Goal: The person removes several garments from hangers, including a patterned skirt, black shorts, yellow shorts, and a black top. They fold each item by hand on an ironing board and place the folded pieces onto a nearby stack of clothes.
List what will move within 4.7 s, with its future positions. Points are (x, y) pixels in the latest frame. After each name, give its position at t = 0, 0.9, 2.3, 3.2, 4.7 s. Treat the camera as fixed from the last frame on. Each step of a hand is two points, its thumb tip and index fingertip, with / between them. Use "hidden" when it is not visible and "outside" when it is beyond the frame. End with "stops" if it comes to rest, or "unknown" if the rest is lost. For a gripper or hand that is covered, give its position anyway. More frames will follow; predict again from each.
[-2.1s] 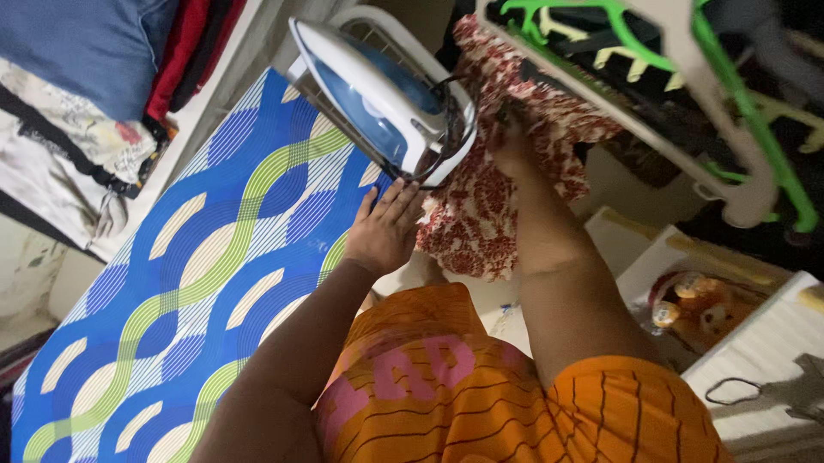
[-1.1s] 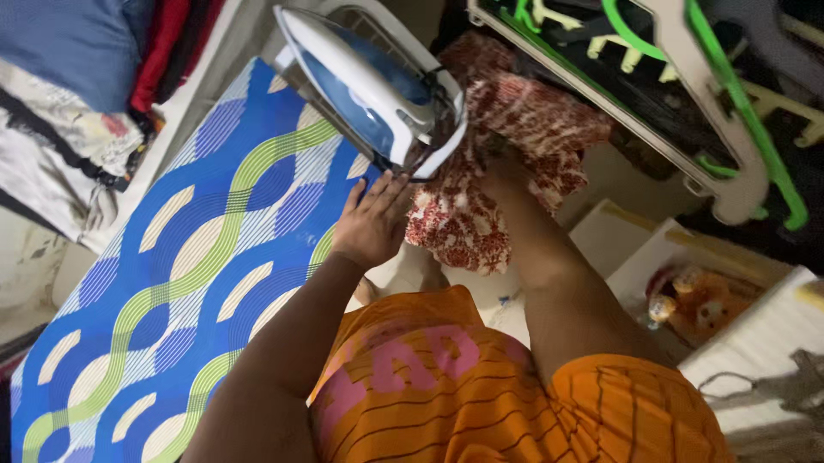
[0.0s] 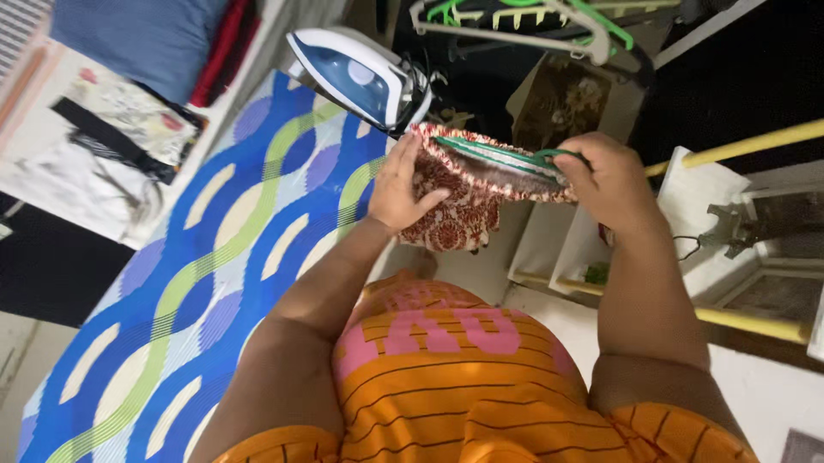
red and white patterned skirt: (470, 186) (394, 269) (465, 140) (435, 178) (294, 390)
dark green plastic hanger: (502, 157) (518, 199) outside outside outside
left hand: (445, 193)/(415, 136) (324, 221)/(350, 218) (468, 90)/(469, 76) (312, 190)/(325, 197) (269, 370)/(179, 335)
right hand: (559, 159)/(561, 154) (599, 211)/(596, 203) outside (512, 101)/(516, 87) (275, 319)/(209, 292)

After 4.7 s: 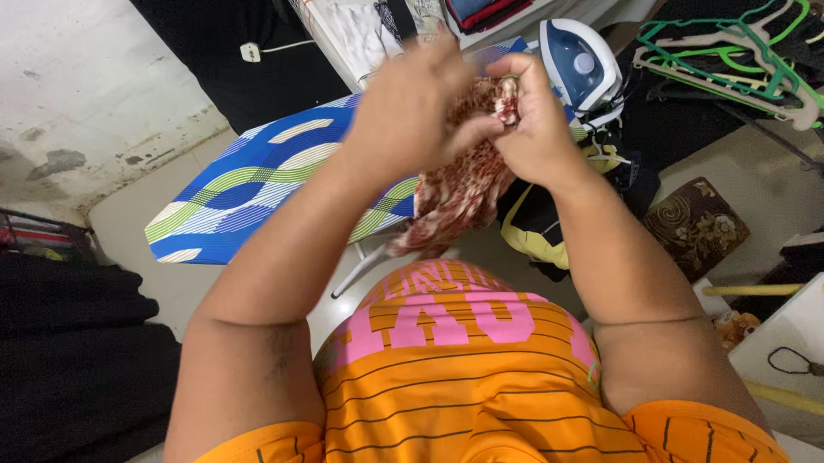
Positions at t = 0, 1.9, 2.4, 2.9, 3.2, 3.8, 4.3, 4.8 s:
red and white patterned skirt: (463, 174) (420, 145) (419, 143) (362, 150) (362, 152) (362, 157) (372, 160) (361, 143)
right hand: (480, 128)/(486, 68) (472, 237)/(475, 221) (616, 105)/(609, 94) (450, 127)/(454, 88) (495, 126)/(519, 99) (472, 101)/(489, 92) (509, 72)/(511, 29) (543, 63)/(539, 51)

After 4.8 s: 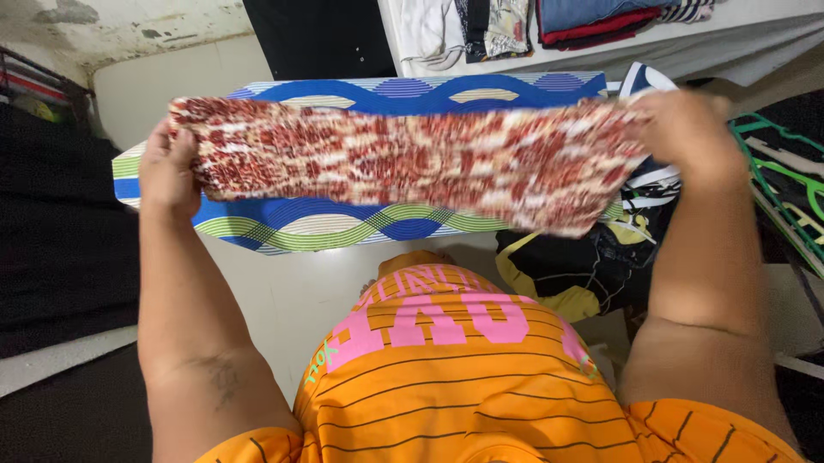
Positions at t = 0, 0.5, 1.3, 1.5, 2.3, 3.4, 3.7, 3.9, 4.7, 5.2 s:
red and white patterned skirt: (412, 157) (409, 163) (410, 167) (405, 164) (395, 166) (391, 178) (392, 174) (392, 172) (399, 176) (391, 173)
left hand: (188, 132)/(183, 113) (206, 207)/(210, 189) (261, 196)/(242, 180) (246, 182)/(211, 155) (424, 200)/(416, 172) (447, 202)/(435, 168) (437, 239)/(445, 184) (426, 234)/(437, 183) (448, 211)/(436, 197) (434, 169)/(421, 172)
right hand: (631, 138)/(632, 122) (583, 207)/(581, 180) (514, 179)/(523, 153) (514, 181)/(525, 152) (537, 163)/(551, 125) (557, 192)/(577, 151) (574, 209)/(573, 176) (584, 247)/(569, 207) (601, 164)/(592, 154) (577, 133)/(586, 114)

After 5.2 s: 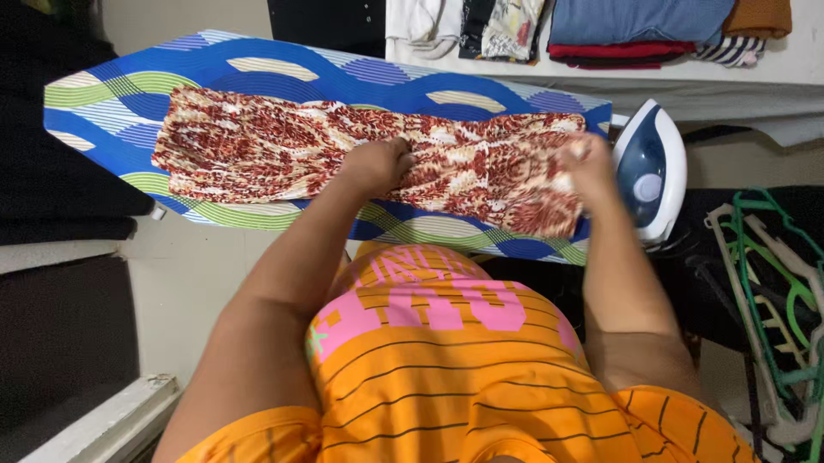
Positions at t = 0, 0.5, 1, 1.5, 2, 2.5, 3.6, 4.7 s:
red and white patterned skirt: (371, 152) (367, 150) (366, 158) (385, 163) (400, 175) (403, 173) (419, 166) (433, 164)
left hand: (414, 158)/(401, 158) (404, 164)/(391, 155) (351, 195)/(352, 159) (202, 132)/(190, 142) (255, 185)/(229, 164) (249, 176)/(248, 160) (327, 190)/(350, 156) (404, 202)/(398, 135)
right hand: (566, 150)/(580, 133) (453, 181)/(459, 143) (380, 197)/(388, 146) (334, 184)/(343, 138) (321, 193)/(345, 137) (334, 168)/(351, 131) (400, 144)/(412, 122) (510, 168)/(552, 147)

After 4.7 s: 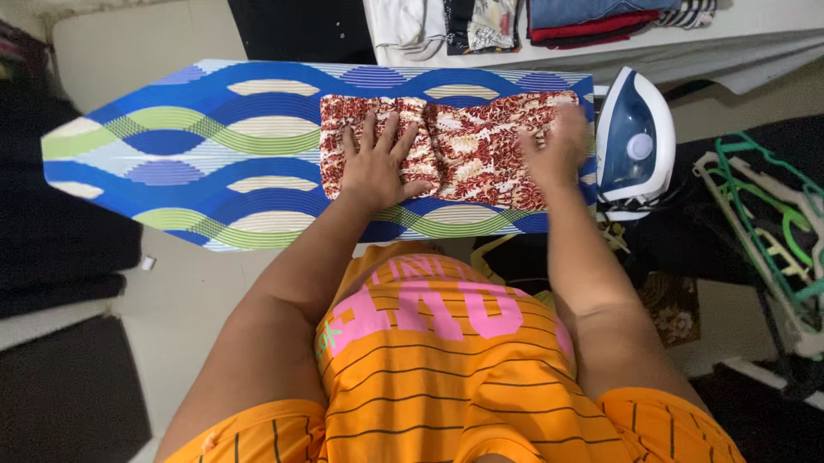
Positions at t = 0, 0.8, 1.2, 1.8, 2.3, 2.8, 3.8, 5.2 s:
red and white patterned skirt: (448, 149) (436, 166) (427, 162) (416, 150) (403, 156) (423, 154) (412, 145) (388, 145)
left hand: (429, 188)/(414, 124) (487, 261)/(504, 200) (485, 250)/(491, 186) (445, 198)/(447, 194) (444, 206)/(440, 208) (463, 208)/(437, 211) (425, 179)/(422, 170) (390, 172)/(381, 169)
right hand: (523, 143)/(560, 117) (549, 207)/(560, 173) (511, 197)/(542, 137) (483, 153)/(481, 117) (473, 132)/(474, 107) (506, 188)/(463, 191) (428, 147)/(418, 138) (384, 249)/(384, 206)

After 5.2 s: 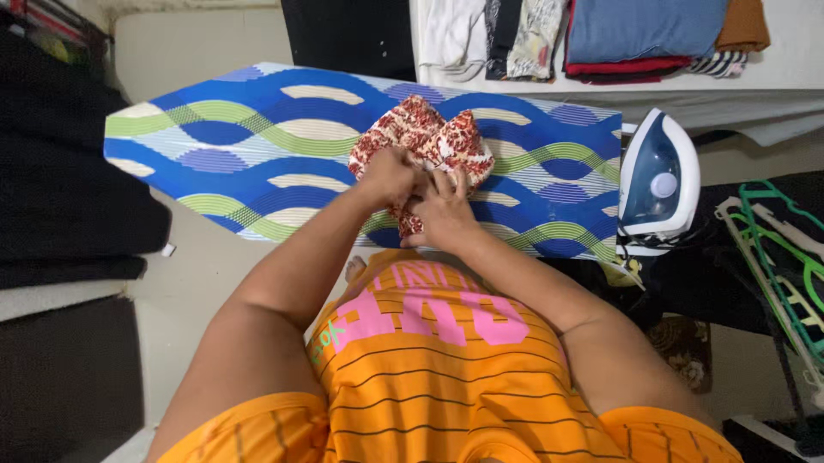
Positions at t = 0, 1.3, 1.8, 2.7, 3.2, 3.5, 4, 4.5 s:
red and white patterned skirt: (422, 152) (421, 157) (431, 161) (438, 177) (443, 168) (449, 184) (507, 181) (531, 188)
left hand: (421, 177)/(412, 174) (504, 169)/(514, 168) (413, 246)/(414, 227) (450, 210)/(430, 137) (457, 212)/(442, 140) (429, 218)/(431, 152) (497, 159)/(489, 106) (519, 179)/(497, 143)
right hand: (407, 250)/(411, 210) (422, 253)/(407, 207) (417, 226)/(399, 187) (448, 229)/(477, 194) (450, 227)/(462, 177) (452, 243)/(460, 184) (530, 203)/(518, 184) (552, 211)/(553, 198)

